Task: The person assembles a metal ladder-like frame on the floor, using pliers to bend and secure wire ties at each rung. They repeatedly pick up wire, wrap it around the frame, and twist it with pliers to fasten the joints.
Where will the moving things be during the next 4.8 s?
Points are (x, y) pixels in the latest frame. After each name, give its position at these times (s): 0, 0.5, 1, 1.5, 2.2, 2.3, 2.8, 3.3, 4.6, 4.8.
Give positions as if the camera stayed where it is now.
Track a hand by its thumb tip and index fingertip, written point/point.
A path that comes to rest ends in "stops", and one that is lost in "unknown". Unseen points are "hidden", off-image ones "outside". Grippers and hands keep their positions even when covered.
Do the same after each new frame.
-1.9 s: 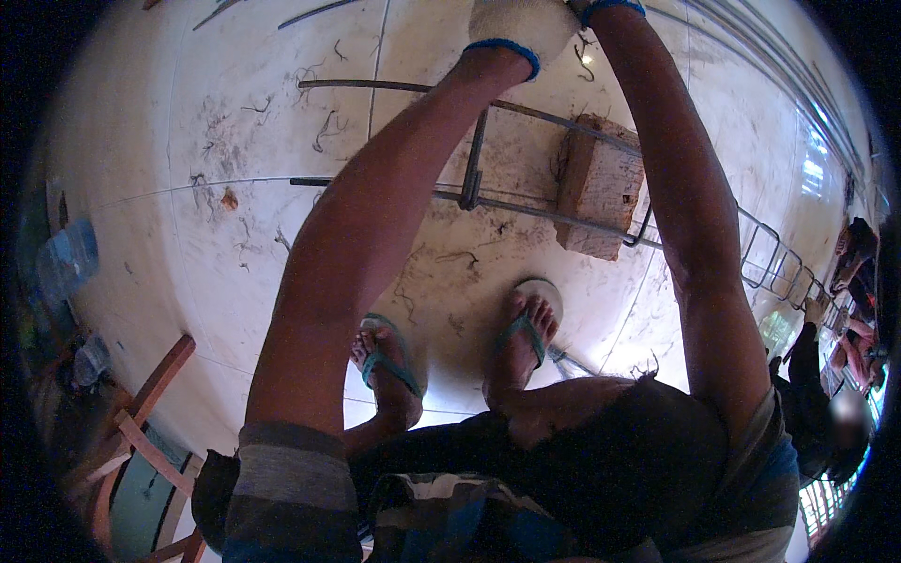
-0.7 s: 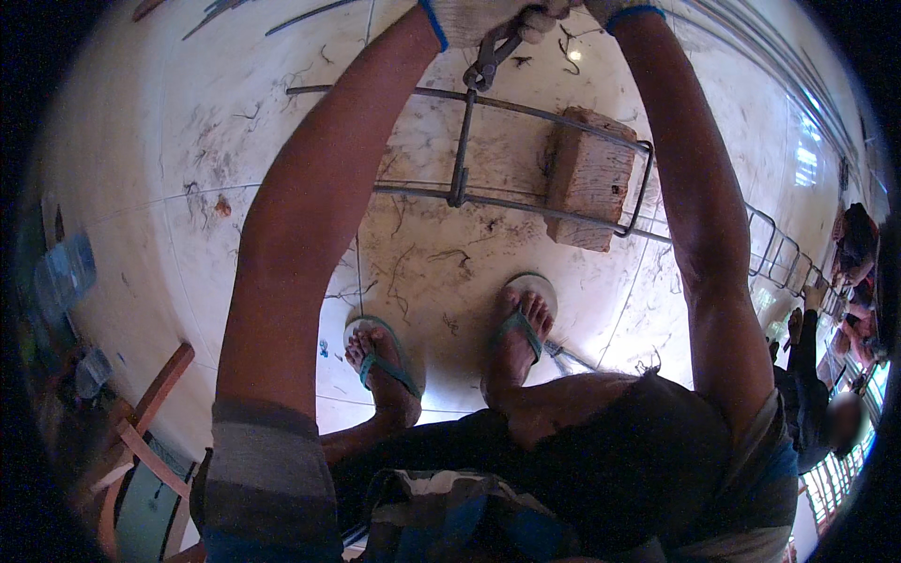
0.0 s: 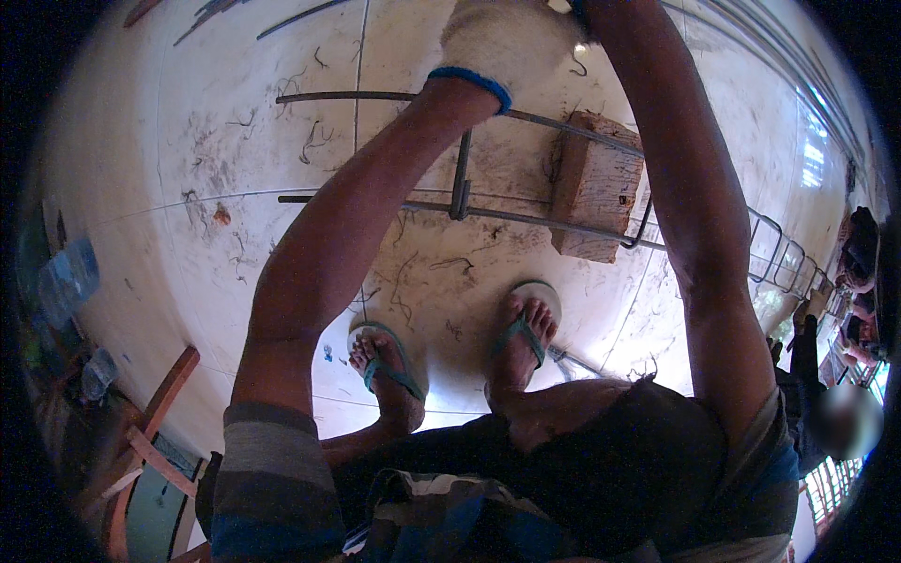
green-handled pliers: (493, 41) (489, 36) (486, 29) (482, 6) (525, 2) (518, 5) (503, 8) (558, 26) (608, 287) (603, 305)
ladder-like rebar frame: (636, 197) (636, 197) (636, 197) (636, 197) (636, 197) (636, 197) (636, 197) (636, 197) (646, 183) (639, 177)
left hand: (580, 19)/outside outside outside (498, 12)/(499, 7) (542, 3)/(557, 18) (545, 8)/(552, 20) (540, 10)/(544, 29) (607, 29)/(614, 44) (449, 76)/(440, 55) (470, 58)/(448, 52)

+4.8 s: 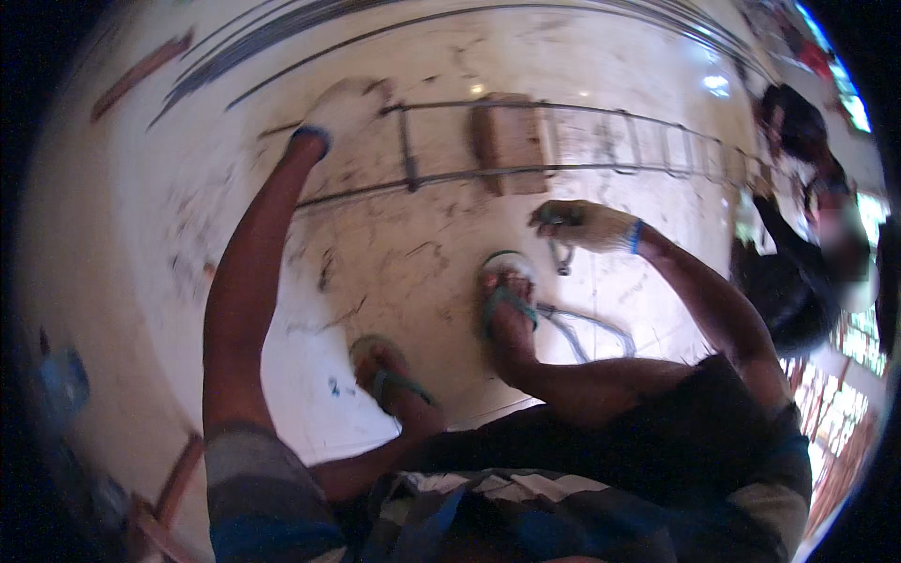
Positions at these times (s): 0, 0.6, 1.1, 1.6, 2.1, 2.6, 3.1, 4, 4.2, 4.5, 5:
green-handled pliers: (560, 236) (441, 38) (406, 38) (403, 40) (394, 42) (396, 41) (396, 42) (395, 38) (392, 22) (399, 43) (428, 22)
left hand: (393, 86)/(375, 93) (384, 80)/(380, 85) (383, 74)/(378, 73) (379, 83)/(379, 72) (379, 87)/(381, 76) (381, 87)/(378, 79) (380, 87)/(383, 78) (420, 59)/(357, 28) (434, 44)/(384, 32) (414, 51)/(425, 58) (449, 40)/(416, 17)
right hand: (542, 235)/(531, 226) outside outside outside outside outside outside outside outside outside outside

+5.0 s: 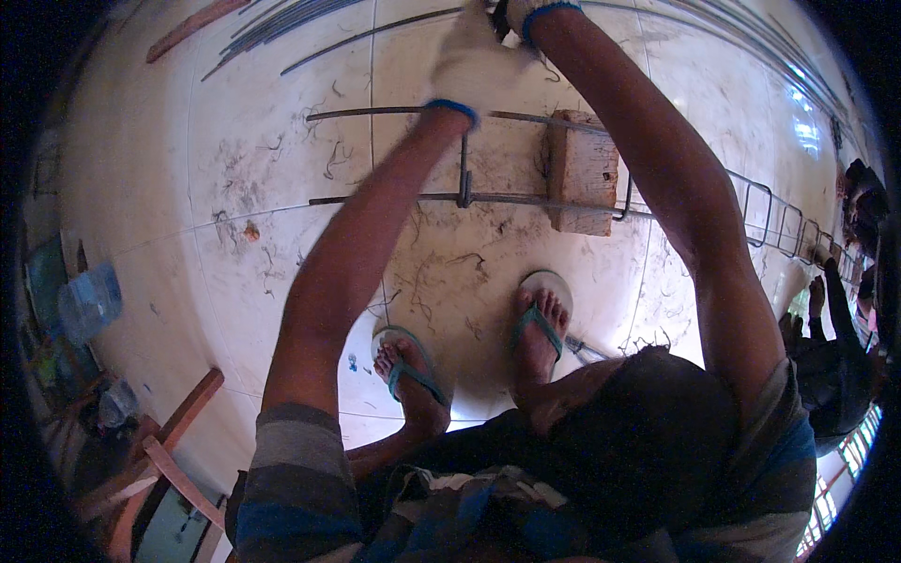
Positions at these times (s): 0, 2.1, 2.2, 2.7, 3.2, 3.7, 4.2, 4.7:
green-handled pliers: (500, 20) (620, 312) stops
ladder-like rebar frame: (625, 180) (623, 176) (622, 171) (621, 161) (611, 171) (614, 171) (608, 168) (601, 165)
left hand: (531, 37)/(495, 3) (458, 113)/(473, 96) (456, 112)/(473, 95) (482, 104)/(454, 105) (463, 86)/(454, 80) (507, 118)/(493, 90) (494, 110)/(500, 83) (620, 123)/(616, 112)
right hand: outside (661, 251)/(661, 243) (644, 212)/(636, 220) (630, 184)/(602, 189) (626, 202)/(599, 207) (620, 239)/(628, 221) (631, 306)/(639, 284) (631, 242)/(646, 218)

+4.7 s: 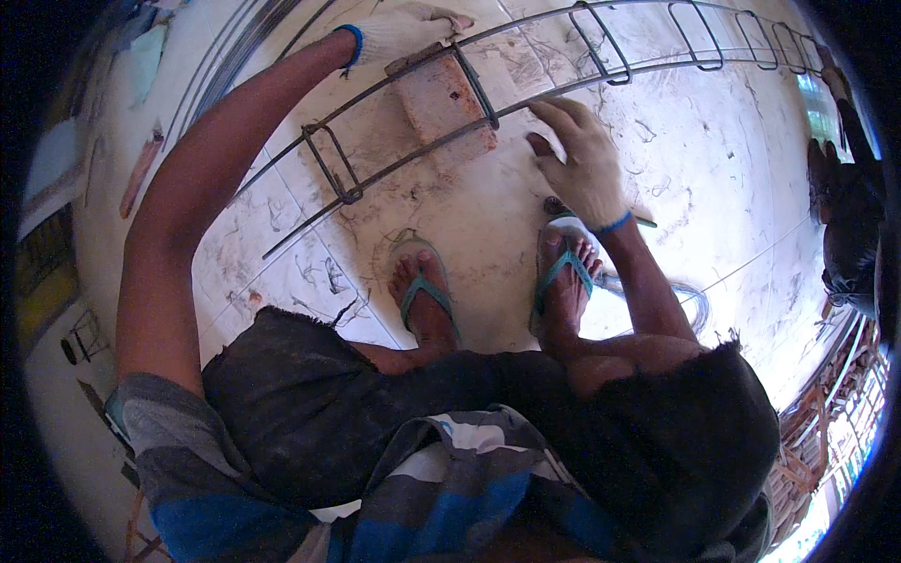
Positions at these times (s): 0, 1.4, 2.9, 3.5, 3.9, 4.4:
ladder-like rebar frame: (476, 84) (471, 87) (455, 88) (456, 85) (467, 80) (467, 80)
thin strand of tie wire: hidden hidden (717, 333) (770, 349) (699, 37) (499, 75)
left hand: (459, 36)/(463, 28) (440, 45)/(441, 39) (422, 46)/(418, 37) (430, 47)/(427, 37) outside/(620, 62) outside/(551, 22)
right hand: (539, 139)/(537, 107) (498, 149)/(496, 110) (744, 340)/(743, 336) (838, 355)/(840, 351) (742, 38)/outside (440, 345)/(406, 331)

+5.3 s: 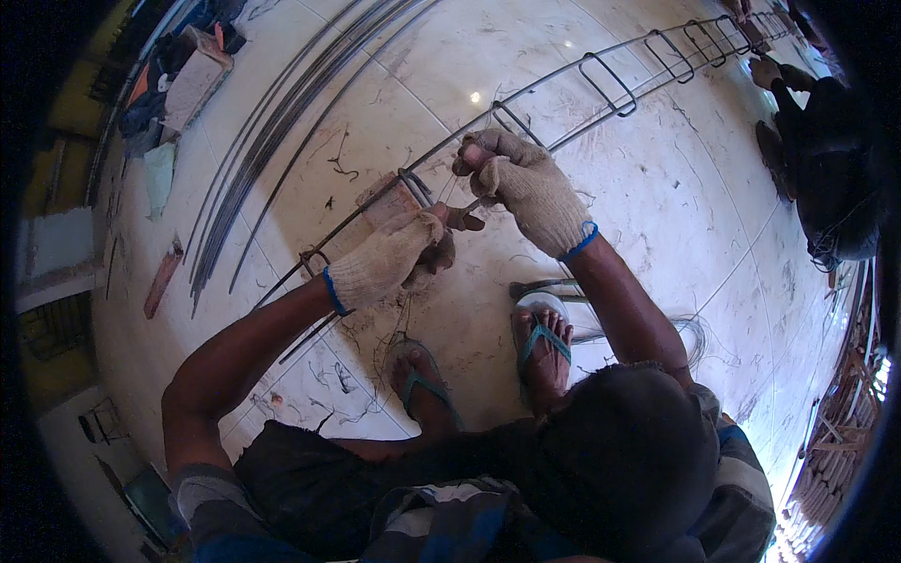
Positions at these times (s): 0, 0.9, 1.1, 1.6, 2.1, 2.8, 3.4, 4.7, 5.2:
thin strand of tie wire: (445, 197) (449, 196) (450, 201) hidden hidden (422, 152) (473, 181) (463, 248) (470, 236)
left hand: (440, 213)/(466, 235) (448, 209)/(440, 261) (444, 216)/(456, 245) (394, 223)/(405, 218) (345, 196)/(367, 219) (276, 88)/(293, 83) (443, 186)/(464, 204) (470, 285)/(480, 303) (449, 252)/(470, 276)
right hand: (474, 164)/(463, 159) (482, 197)/(455, 156) (480, 190)/(461, 173) (605, 92)/(589, 90) unknown

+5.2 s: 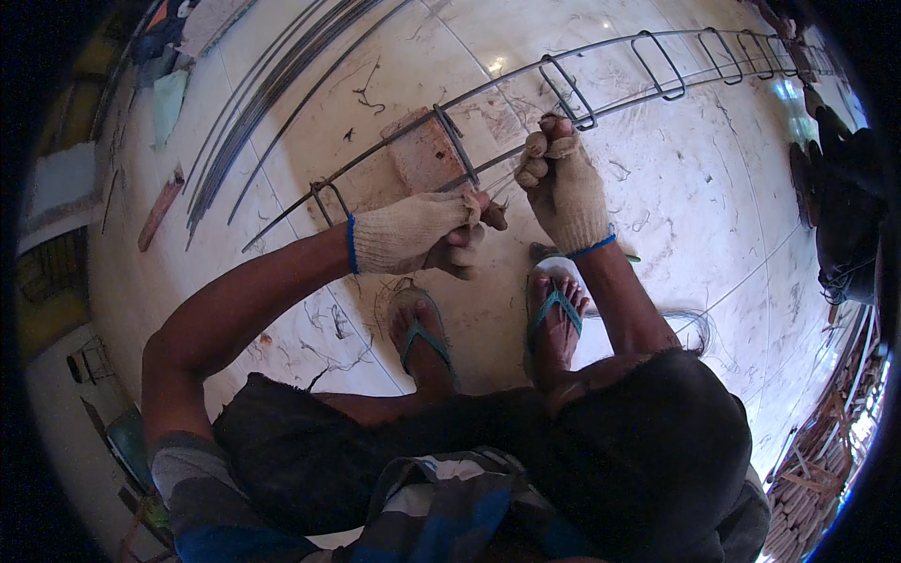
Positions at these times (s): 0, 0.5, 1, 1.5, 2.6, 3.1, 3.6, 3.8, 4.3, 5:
thin strand of tie wire: (504, 183) (471, 221) (465, 297) (480, 213) (466, 294) (484, 235) (489, 177) (493, 176) (501, 172) (506, 173)
left hand: (479, 196)/(496, 226) (472, 222)/(458, 253) (457, 282)/(465, 289) (448, 174)/(474, 175) (460, 284)/(476, 291) (444, 201)/(459, 197) (419, 102)/(420, 111) (431, 103)/(429, 109) (431, 108)/(431, 102) (423, 124)/(427, 114)
right hand: (569, 121)/(540, 123) (506, 240)/(487, 205) (508, 298)/(480, 282) (501, 235)/(478, 250) (494, 331)/(469, 302) (519, 276)/(489, 250) (484, 210)/(490, 187) (477, 211)/(490, 190) (477, 211)/(491, 193) (482, 217)/(490, 196)

